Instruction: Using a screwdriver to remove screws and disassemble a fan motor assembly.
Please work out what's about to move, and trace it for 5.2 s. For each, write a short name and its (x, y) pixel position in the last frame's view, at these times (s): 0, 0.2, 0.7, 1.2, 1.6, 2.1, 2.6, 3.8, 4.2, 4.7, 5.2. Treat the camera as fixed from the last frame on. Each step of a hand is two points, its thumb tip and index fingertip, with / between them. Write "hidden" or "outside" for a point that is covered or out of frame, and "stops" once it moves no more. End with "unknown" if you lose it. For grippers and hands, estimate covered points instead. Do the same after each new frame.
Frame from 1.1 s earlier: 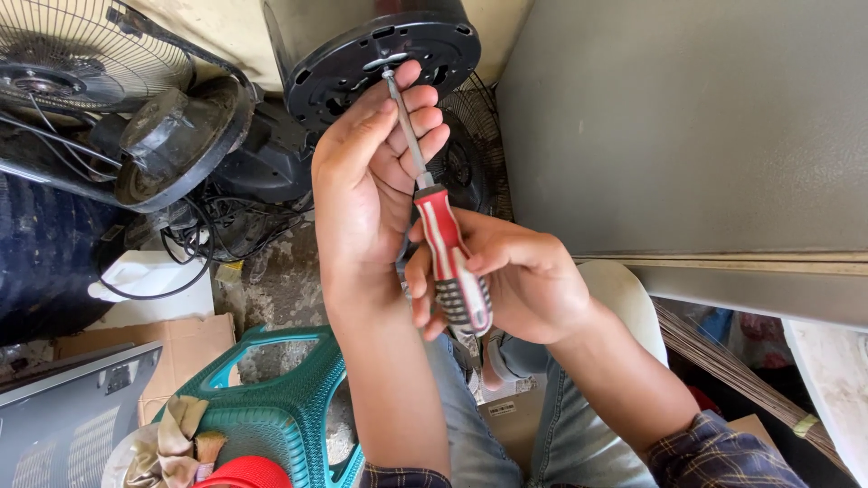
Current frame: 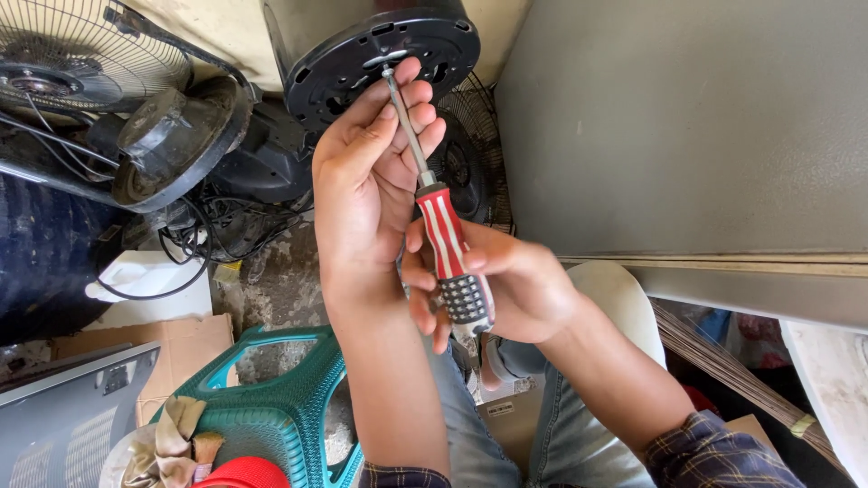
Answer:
red and white screwdriver: (435, 210) (430, 210) (428, 217) (440, 227) (457, 227) (506, 196) (502, 191) (495, 191) (492, 191) (568, 180) (413, 323)
small silver screw: (387, 70) (386, 71) (389, 74) hidden hidden hidden hidden (385, 97) (385, 94) (343, 133) hidden
left hand: (390, 110)/(409, 66) (387, 102)/(410, 65) (366, 85)/(411, 74) (401, 86)/(423, 106) (395, 90)/(397, 109) (393, 89)/(396, 107) (397, 88)/(400, 103) (391, 97)/(378, 96) (392, 99)/(386, 100) (347, 148)/(337, 139) (293, 436)/(289, 439)
right hand: (480, 250)/(412, 242) (467, 272)/(411, 232) (465, 282)/(417, 228) (454, 299)/(431, 233) (484, 292)/(454, 235) (537, 258)/(501, 205) (532, 253)/(500, 198) (527, 252)/(495, 197) (525, 251)/(492, 198) (611, 228)/(553, 194) (456, 353)/(428, 342)

